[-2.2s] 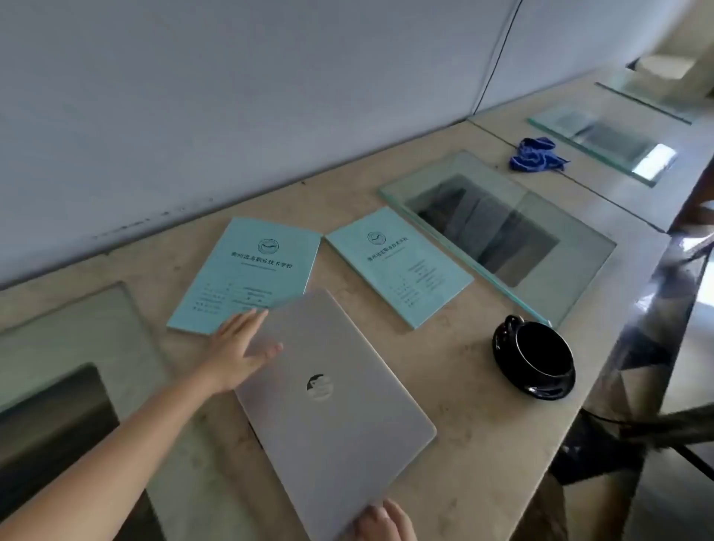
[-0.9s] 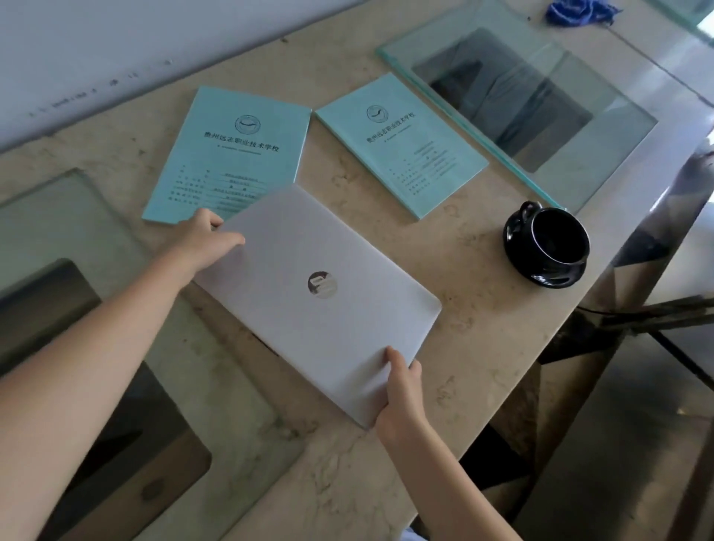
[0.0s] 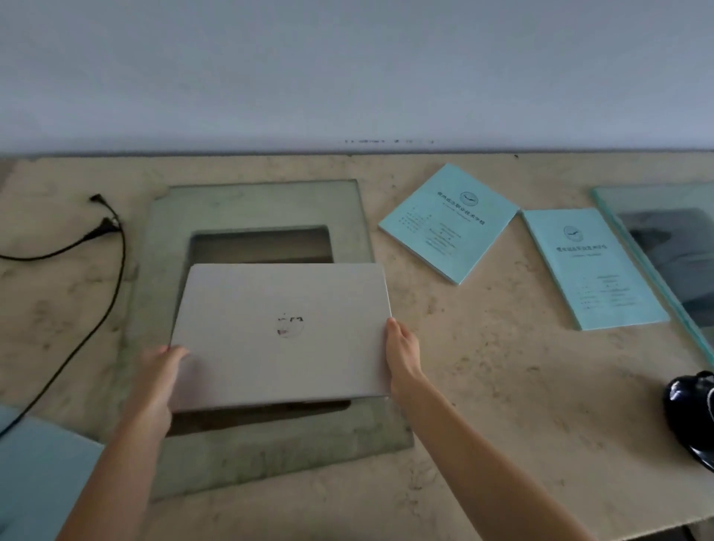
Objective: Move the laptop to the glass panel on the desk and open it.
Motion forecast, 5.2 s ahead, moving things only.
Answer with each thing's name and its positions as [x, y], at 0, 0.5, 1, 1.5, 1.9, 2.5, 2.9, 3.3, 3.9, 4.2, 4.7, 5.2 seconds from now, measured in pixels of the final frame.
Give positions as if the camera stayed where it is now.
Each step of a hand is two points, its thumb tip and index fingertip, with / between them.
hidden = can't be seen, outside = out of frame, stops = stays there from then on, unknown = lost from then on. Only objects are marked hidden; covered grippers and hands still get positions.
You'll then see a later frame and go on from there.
silver laptop: [284, 332] [278, 338] [278, 339] [261, 341] [260, 340] [257, 339] [260, 338] [262, 336] [249, 296] [251, 288] stops
left hand: [186, 348]/[188, 350] [184, 359]/[178, 366] [189, 362]/[192, 366] [172, 372]/[162, 387] [158, 365]/[156, 371] [138, 369]/[130, 373] [143, 407]/[152, 383] [160, 403]/[148, 346] [158, 406]/[169, 313] [159, 406]/[180, 305] [160, 405]/[179, 302] [164, 404]/[161, 312]
right hand: [389, 323]/[376, 337] [375, 330]/[373, 340] [377, 339]/[378, 346] [359, 340]/[358, 349] [335, 347]/[348, 337] [265, 407]/[241, 358] [261, 403]/[235, 371] [254, 373]/[249, 346] [233, 193]/[244, 191] [234, 163]/[242, 160] [236, 151]/[244, 147] [233, 151]/[240, 155]

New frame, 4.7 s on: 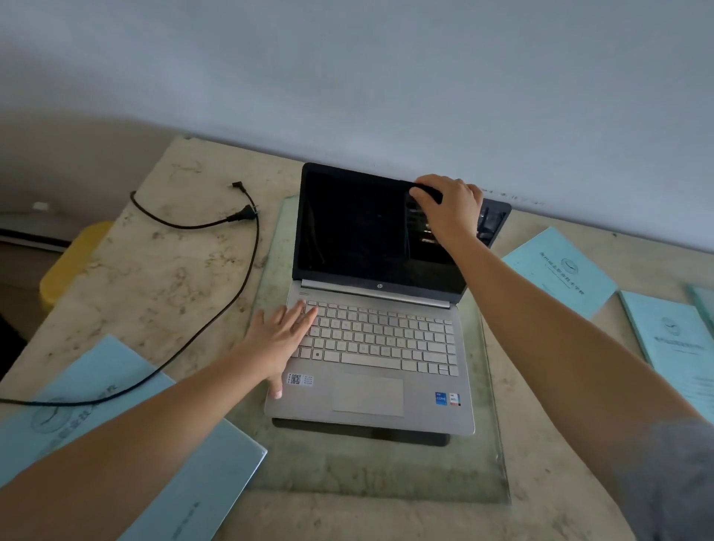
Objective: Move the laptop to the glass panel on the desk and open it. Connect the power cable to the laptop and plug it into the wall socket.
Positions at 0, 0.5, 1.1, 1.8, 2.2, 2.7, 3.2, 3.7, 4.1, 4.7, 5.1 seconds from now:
black power cable with adapter: [206, 325] [206, 325] [206, 325] [229, 308] [287, 415] [491, 489] [463, 455] [441, 448] [426, 441] [414, 440] [419, 441]
left hand: [279, 394]/[313, 301] [282, 395]/[293, 306] [226, 305]/[218, 289] [234, 313]/[237, 315] [285, 422]/[284, 427] [462, 480]/[471, 486] [445, 409]/[459, 413] [468, 369]/[457, 310] [461, 372]/[452, 305] [459, 379]/[452, 308] [459, 379]/[451, 308]
right hand: [417, 182]/[417, 179] [414, 181]/[413, 185] [316, 173]/[312, 150] [257, 274]/[251, 289] [252, 259]/[241, 268] [417, 253]/[394, 255] [510, 315]/[496, 312] [479, 326]/[472, 320] [471, 316]/[468, 313] [468, 316]/[462, 314] [470, 320]/[462, 310]

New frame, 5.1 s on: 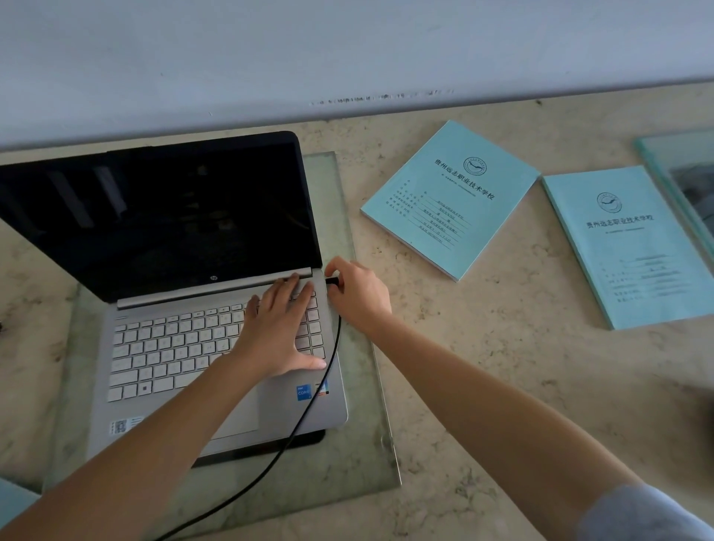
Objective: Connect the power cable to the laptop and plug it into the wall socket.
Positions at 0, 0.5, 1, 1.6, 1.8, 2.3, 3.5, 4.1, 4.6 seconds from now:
black power cable with adapter: [281, 451] [281, 451] outside outside outside outside outside outside outside
left hand: [328, 361]/[308, 277] [329, 360]/[306, 278] [281, 373]/[254, 285] outside outside outside outside outside outside
right hand: [336, 284]/[328, 273] [334, 285]/[329, 268] [306, 299]/[302, 254] outside outside outside outside [12, 328]/[37, 297] outside

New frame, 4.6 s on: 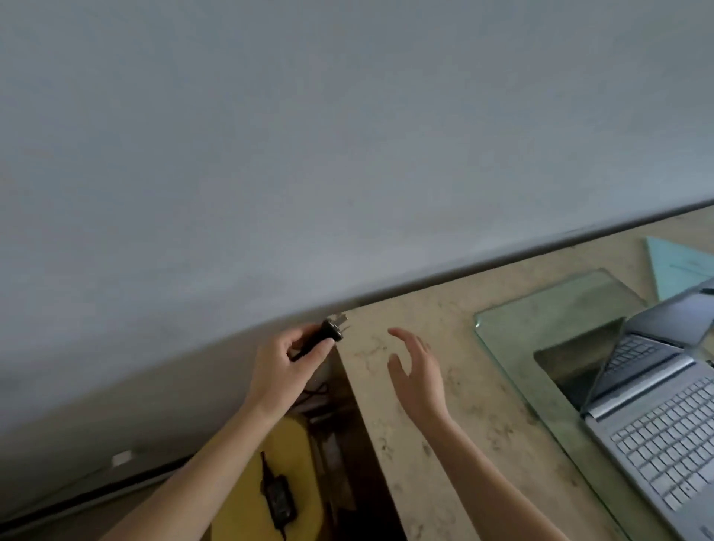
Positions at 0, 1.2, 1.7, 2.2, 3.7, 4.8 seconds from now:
black power cable with adapter: [279, 496] [92, 501] [180, 475] [190, 466] [186, 466] [195, 461]
left hand: [333, 341]/[336, 329] outside [115, 497]/[108, 498] [130, 476]/[120, 480] [124, 477]/[116, 481] [131, 479]/[127, 485]
right hand: [392, 355]/[388, 330] [164, 440]/[164, 426] [190, 415]/[183, 434] [181, 412]/[184, 426] [193, 430]/[152, 433] [188, 427]/[150, 431]

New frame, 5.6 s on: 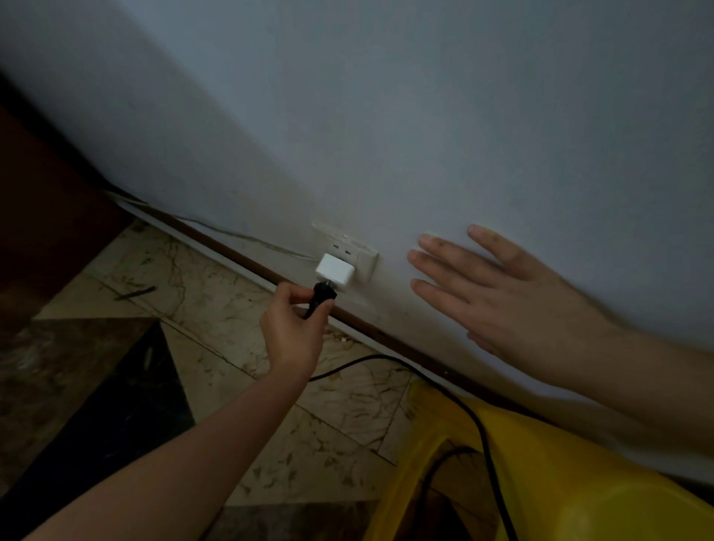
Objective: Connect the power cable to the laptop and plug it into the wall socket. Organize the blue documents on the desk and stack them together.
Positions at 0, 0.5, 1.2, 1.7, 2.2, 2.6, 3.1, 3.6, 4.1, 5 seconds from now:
left hand: [330, 298]/[315, 295] [328, 299]/[310, 298] [292, 361]/[287, 350] [319, 351]/[252, 251] unknown
right hand: [480, 315]/[423, 266] [487, 313]/[424, 266] [484, 315]/[430, 271] [414, 381]/[404, 271] unknown

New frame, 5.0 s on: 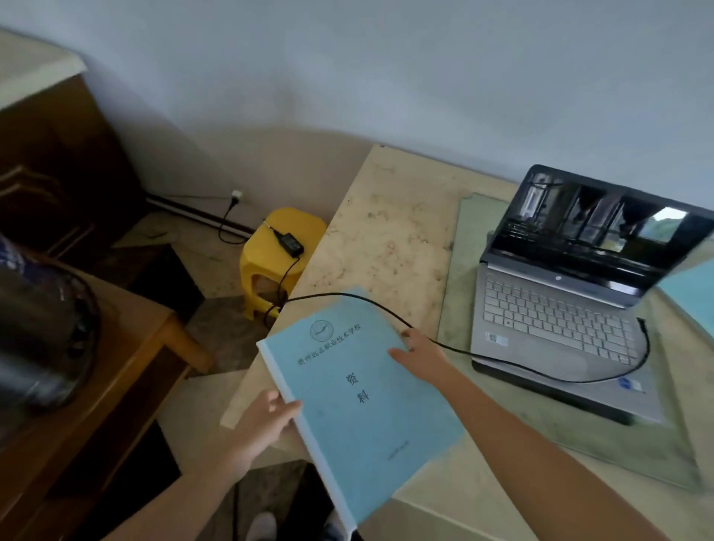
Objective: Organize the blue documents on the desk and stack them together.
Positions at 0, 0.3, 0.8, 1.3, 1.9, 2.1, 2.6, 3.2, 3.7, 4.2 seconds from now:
thick blue document with white spine: [359, 396] [339, 420] [345, 445] [460, 469] outside [664, 534] [677, 514] [638, 475] stops
thin light blue booklet: [692, 292] [692, 292] [692, 292] [692, 292] [692, 292] [692, 292] [692, 292] [692, 292] [692, 292] outside
left hand: [307, 399]/[291, 399] [288, 386]/[288, 391] [292, 416]/[293, 424] [458, 448]/[458, 445] outside outside outside outside outside [709, 284]/[684, 271]
right hand: [387, 349]/[401, 337] [379, 391]/[374, 381] [391, 450]/[378, 443] [583, 537]/[552, 523] outside outside outside outside outside outside

